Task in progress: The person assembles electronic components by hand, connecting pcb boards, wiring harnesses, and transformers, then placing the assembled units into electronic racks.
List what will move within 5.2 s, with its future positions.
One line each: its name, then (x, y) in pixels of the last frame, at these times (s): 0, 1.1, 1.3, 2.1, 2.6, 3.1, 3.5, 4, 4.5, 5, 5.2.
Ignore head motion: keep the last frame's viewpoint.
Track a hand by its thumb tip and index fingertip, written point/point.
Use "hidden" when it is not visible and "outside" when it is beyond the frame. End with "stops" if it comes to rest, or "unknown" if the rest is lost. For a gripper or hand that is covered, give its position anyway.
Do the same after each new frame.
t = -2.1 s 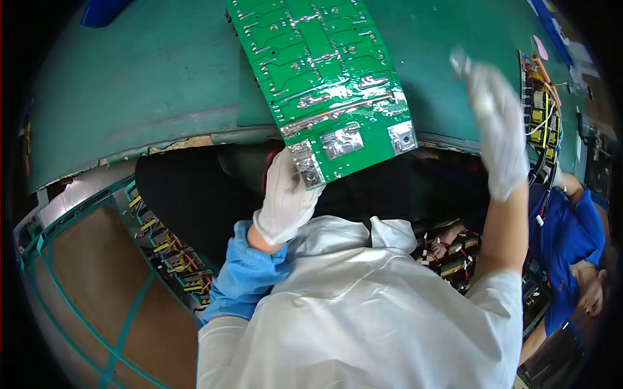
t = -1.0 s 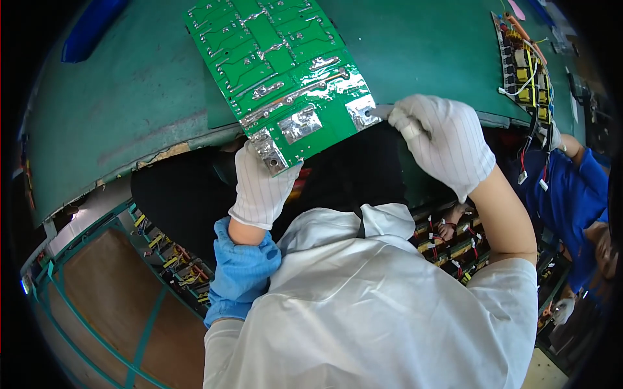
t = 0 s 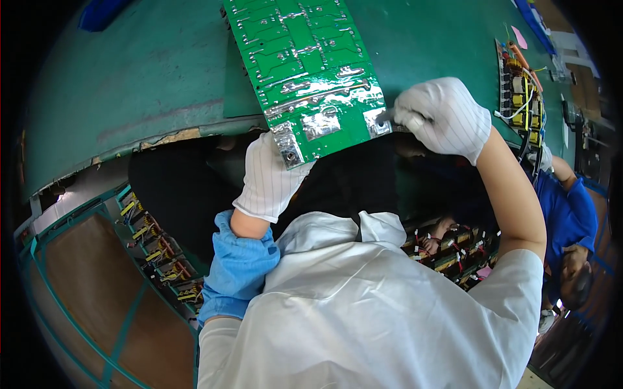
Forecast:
large green circuit board assembly: (307, 66) (332, 69) (332, 68) (323, 65) (329, 57) stops
flat metal scraper blade: (386, 116) (337, 156) (333, 148) (327, 142) (380, 148) (384, 154) (393, 153) (371, 157) (372, 157) (369, 163) (368, 163)
left hand: (315, 156)/(308, 137) (326, 157)/(310, 127) (322, 164)/(311, 123) (319, 164)/(307, 153) (362, 191)/(384, 156) (361, 183)/(374, 154) (269, 112)/(265, 79) (349, 146)/(383, 96) (344, 146)/(382, 98) (353, 146)/(382, 97) (351, 148)/(384, 99)
right hand: (402, 118)/(412, 117) (360, 172)/(353, 151) (354, 166)/(346, 143) (347, 137)/(337, 125) (382, 170)/(391, 168) (389, 174)/(392, 169) (394, 170)/(395, 162) (378, 170)/(387, 170) (380, 171)/(386, 170) (375, 178)/(383, 174) (377, 178)/(388, 171)

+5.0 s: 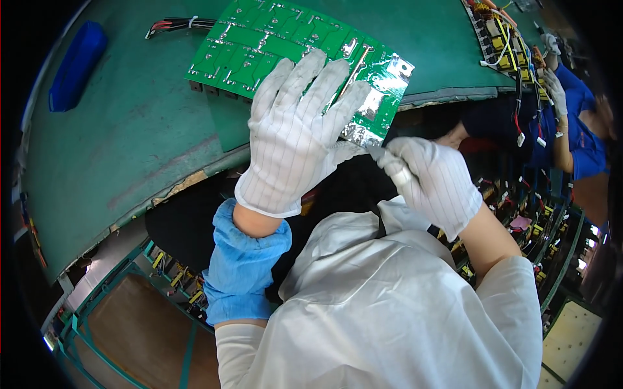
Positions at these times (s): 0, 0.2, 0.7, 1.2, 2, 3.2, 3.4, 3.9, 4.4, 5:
large green circuit board assembly: (304, 66) (304, 67) (305, 64) (291, 71) (224, 143) (317, 225) (300, 221) (162, 337) (200, 336) (273, 330)
flat metal scraper blade: (376, 153) (375, 152) (379, 88) (378, 26) (335, 93) (439, 94) hidden hidden hidden hidden
left hand: (355, 141)/(367, 85) (354, 143)/(370, 86) (339, 152)/(343, 99) (364, 148)/(358, 119) (168, 222)/(178, 179) (199, 310)/(215, 267) (190, 312)/(209, 268) outside (196, 367)/(200, 356) (272, 334)/(270, 332)
right hand: (386, 165)/(393, 159) (388, 165)/(396, 155) (422, 125)/(416, 121) (361, 38)/(346, 43) (332, 73)/(306, 91) (424, 87)/(388, 87) (396, 83)/(362, 97) outside unknown

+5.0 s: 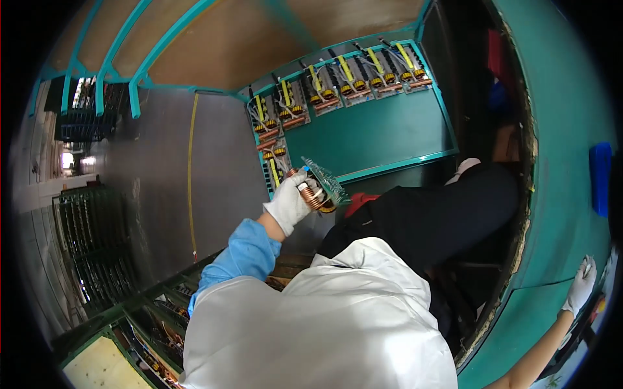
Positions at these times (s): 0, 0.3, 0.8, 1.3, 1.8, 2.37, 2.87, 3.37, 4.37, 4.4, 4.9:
large green circuit board assembly: (319, 187) (308, 199) (311, 174) (317, 159) (316, 164) (294, 162) (310, 159) (306, 157) hidden hidden hidden
left hand: (304, 173)/(307, 171) (284, 184)/(288, 185) (290, 163)/(300, 159) (300, 151)/(301, 160) (322, 172)/(311, 173) (308, 167)/(300, 167) (312, 170)/(305, 169) (334, 165)/(329, 162) (520, 108)/(520, 90) (543, 133)/(544, 111) (522, 239)/(526, 235)
right hand: (585, 262)/(589, 256) (586, 241)/(590, 235) (582, 277)/(586, 273) (556, 299)/(560, 298) (544, 297)/(548, 296) (544, 295)/(548, 295) (544, 300)/(549, 300) (532, 307)/(541, 301) outside outside outside

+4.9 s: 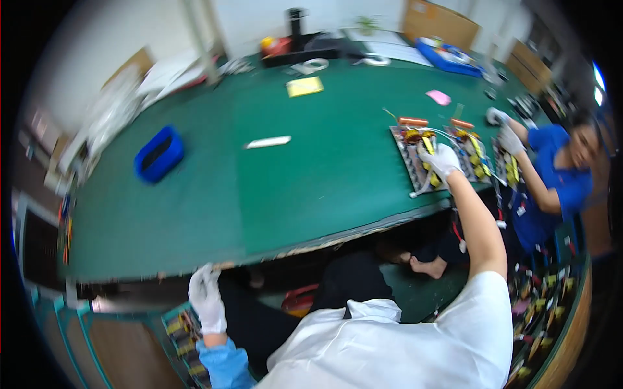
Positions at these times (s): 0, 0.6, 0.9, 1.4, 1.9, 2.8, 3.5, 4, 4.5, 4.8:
circuit board with yellow transformers and blue-tipped wires: (422, 156) (201, 300) (197, 366) (224, 340) (226, 351) (250, 366) (252, 369) (255, 370) (258, 364) (257, 365)
left hand: (209, 274)/(209, 267) (213, 335)/(206, 315) outside (226, 335)/(234, 330) (245, 348)/(251, 350) (261, 361)/(264, 369) (262, 362)/(265, 371) (264, 364)/(269, 374) (265, 357)/(270, 365) (267, 359)/(271, 364)
right hand: (420, 152)/(429, 156) (200, 305)/(194, 288) (200, 365)/(198, 348) (231, 346)/(230, 338) (225, 357)/(228, 354) (211, 318)/(217, 318) (208, 316)/(215, 316) (206, 323)/(212, 323) (205, 306)/(213, 309) (206, 296)/(215, 300)

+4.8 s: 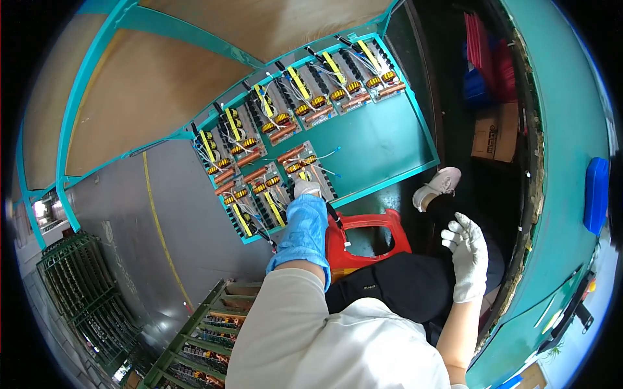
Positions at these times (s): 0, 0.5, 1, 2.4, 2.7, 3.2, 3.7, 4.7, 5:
circuit board with yellow transformers and copper coils: hidden hidden hidden hidden outside outside (449, 368) (380, 163) (383, 165)
left hand: (312, 182)/(304, 184) (308, 171)/(293, 178) (276, 198)/(265, 203) (291, 196)/(279, 182) (367, 171)/(365, 153) (319, 164)/(314, 148) (373, 177)/(363, 160) (378, 176)/(381, 172) (378, 186)/(379, 178)
right hand: (476, 227)/(458, 217) (477, 227)/(458, 216) (470, 221)/(452, 215) (512, 349)/(512, 337) outside outside (520, 347)/(521, 341) (379, 167)/(400, 162) (381, 165)/(397, 165)

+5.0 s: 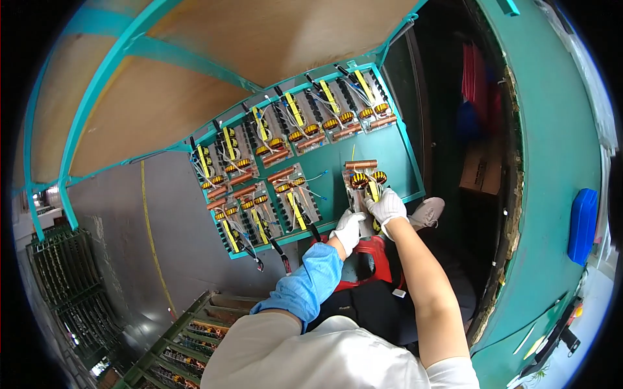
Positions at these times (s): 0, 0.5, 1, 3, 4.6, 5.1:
circuit board with yellow transformers and blue-tipped wires: (295, 198) (295, 198) (295, 198) (295, 198) (276, 205) (274, 202)
circuit board with yellow transformers and copper coils: (367, 196) (359, 183) (357, 183) (366, 193) (380, 183) (380, 183)
left hand: (362, 215)/(364, 207) (344, 205)/(345, 199) (361, 192)/(341, 190) (336, 179)/(312, 190) (284, 213)/(273, 214) (278, 210)/(274, 212)
right hand: (365, 196)/(381, 196) (349, 200)/(361, 193) (401, 187)/(402, 192) (449, 190)/(441, 196) (431, 182)/(431, 179) (425, 184)/(427, 181)

